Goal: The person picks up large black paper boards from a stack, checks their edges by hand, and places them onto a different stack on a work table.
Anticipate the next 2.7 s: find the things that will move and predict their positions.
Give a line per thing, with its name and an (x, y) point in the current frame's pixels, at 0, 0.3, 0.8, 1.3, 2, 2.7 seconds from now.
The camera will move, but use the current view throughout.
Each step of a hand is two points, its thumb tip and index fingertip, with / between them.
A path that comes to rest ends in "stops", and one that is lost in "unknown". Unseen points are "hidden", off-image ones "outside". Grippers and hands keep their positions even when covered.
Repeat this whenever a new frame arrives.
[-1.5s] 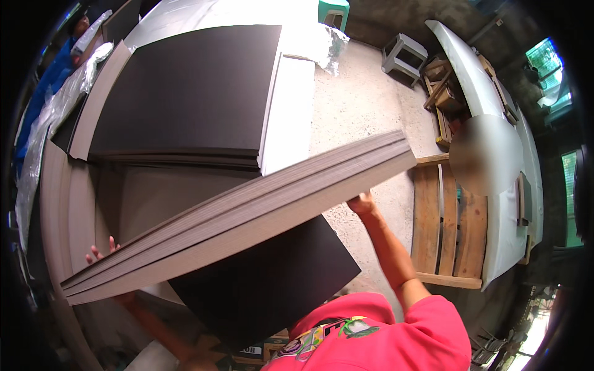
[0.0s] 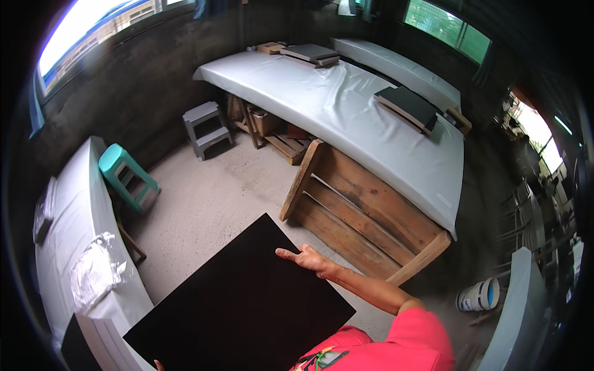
bundle of large black paper boards: (243, 301) (242, 229) (233, 123) (263, 79) (269, 77) (312, 50)
left hand: (147, 321)/(152, 308) (148, 249)/(159, 245) (163, 126)/(174, 132) (221, 72)/(226, 78) (253, 58)/(254, 66) (295, 37)/(297, 39)
right hand: (277, 251)/(280, 262) (288, 189)/(287, 204) (284, 107)/(289, 124) (303, 73)/(303, 85) (299, 91)/(300, 103) (338, 48)/(343, 56)

